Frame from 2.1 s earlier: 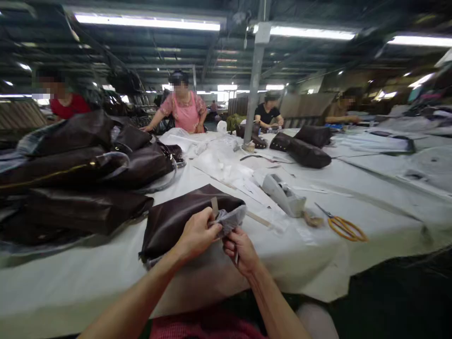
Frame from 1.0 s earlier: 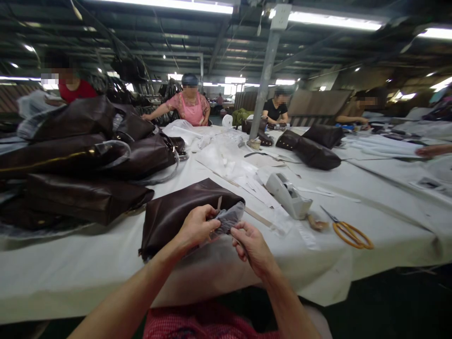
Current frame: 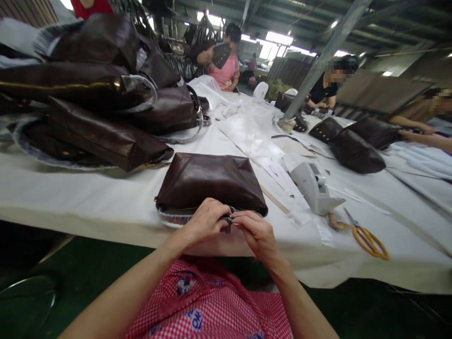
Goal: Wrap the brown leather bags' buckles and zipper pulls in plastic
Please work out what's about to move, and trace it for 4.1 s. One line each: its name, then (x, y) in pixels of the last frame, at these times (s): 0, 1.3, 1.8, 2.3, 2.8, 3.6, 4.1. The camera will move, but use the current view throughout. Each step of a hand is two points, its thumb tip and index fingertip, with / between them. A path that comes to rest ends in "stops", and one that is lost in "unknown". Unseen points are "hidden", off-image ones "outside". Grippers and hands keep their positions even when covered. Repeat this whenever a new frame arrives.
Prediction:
brown leather bag with wrapped strap: (210, 186) (210, 185) (211, 186) (213, 186) (214, 187) (204, 186) (200, 186)
small white wrapping strip: (229, 218) (232, 222) (232, 225) (233, 228) (232, 229) (228, 222) (227, 222)
right hand: (239, 223)/(229, 225) (238, 225)/(229, 220) (241, 226)/(231, 226) (240, 225)/(234, 230) (237, 231)/(230, 232) (281, 195)/(274, 190) (325, 180)/(329, 183)

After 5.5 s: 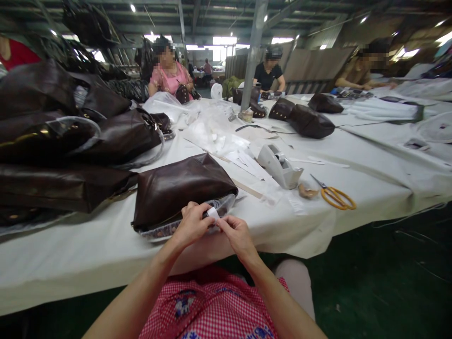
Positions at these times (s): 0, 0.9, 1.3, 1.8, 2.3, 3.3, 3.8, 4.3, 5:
brown leather bag with wrapped strap: (182, 193) (185, 192) (186, 191) (183, 194) (187, 192) (178, 194) (177, 192) (180, 162) (168, 164)
small white wrapping strip: (213, 215) (213, 218) (214, 218) (212, 221) (211, 220) (209, 218) (208, 218) (201, 179) (191, 185)
left hand: (213, 218)/(214, 216) (214, 216)/(213, 220) (215, 215)/(215, 218) (217, 219)/(214, 222) (214, 214)/(211, 217) (214, 212)/(211, 216) (213, 209)/(213, 216) (196, 175)/(199, 176) (191, 179)/(191, 184)
right hand: (218, 219)/(220, 230) (218, 229)/(222, 224) (219, 223)/(225, 217) (218, 234)/(217, 230) (222, 234)/(219, 229) (292, 176)/(284, 173) unknown

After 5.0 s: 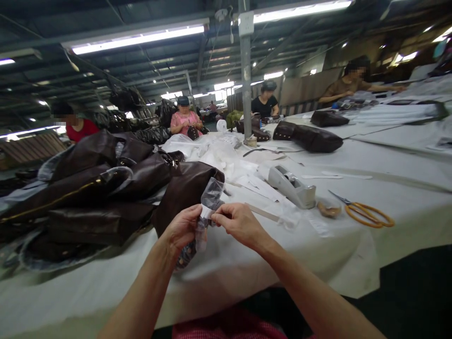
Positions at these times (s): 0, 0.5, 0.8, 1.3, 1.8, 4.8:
brown leather bag with wrapped strap: (187, 196) (185, 197) (188, 198) (195, 207) (207, 218) hidden
brown leather bag with studded strap: (97, 223) (97, 223) (97, 223) (97, 223) (97, 223) (110, 233)
small white wrapping strip: (206, 213) (207, 216) (208, 217) (221, 229) (235, 246) hidden
left hand: (206, 207)/(207, 211) (205, 210)/(206, 213) (208, 212)/(208, 214) (220, 224)/(220, 225) (236, 246)/(238, 240) (86, 232)/(66, 244)
right hand: (214, 216)/(214, 225) (213, 218)/(218, 217) (216, 218)/(219, 222) (220, 236)/(219, 233) (232, 252)/(237, 244) unknown

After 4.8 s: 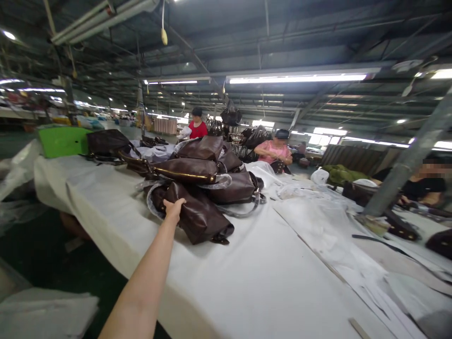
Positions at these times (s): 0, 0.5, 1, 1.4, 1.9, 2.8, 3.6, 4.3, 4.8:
brown leather bag with studded strap: (198, 215) (213, 294) (282, 308) (318, 303) (320, 322) outside (322, 295) (349, 325) (348, 322)
brown leather bag with gold zipper: (185, 170) (185, 170) (185, 170) (185, 170) (242, 206) (238, 210) stops
left hand: (185, 201)/(170, 199) (179, 271)/(182, 265) (258, 278)/(240, 239) (276, 280)/(280, 259) (236, 234)/(243, 226) (253, 248)/(248, 250) outside outside outside

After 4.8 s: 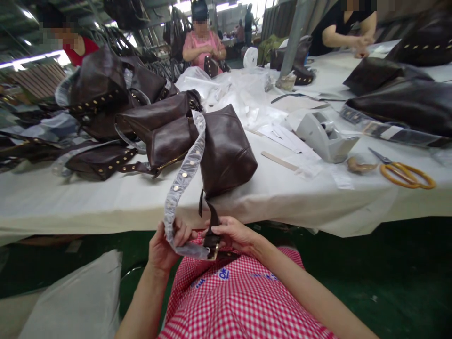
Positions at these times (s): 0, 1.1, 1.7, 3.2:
left hand: (165, 223)/(177, 228) (216, 254)/(225, 249) (221, 276)/(231, 271) (195, 209)/(202, 207)
right hand: (211, 228)/(208, 224) (213, 217)/(218, 223) (213, 211)/(216, 222) (257, 210)/(255, 219)

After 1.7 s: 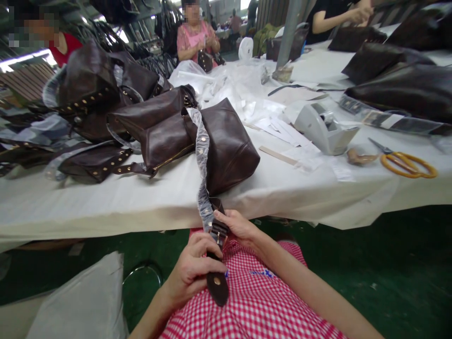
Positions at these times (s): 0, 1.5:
left hand: (221, 278)/(231, 273) (193, 209)/(200, 207)
right hand: (212, 211)/(215, 222) (256, 208)/(254, 217)

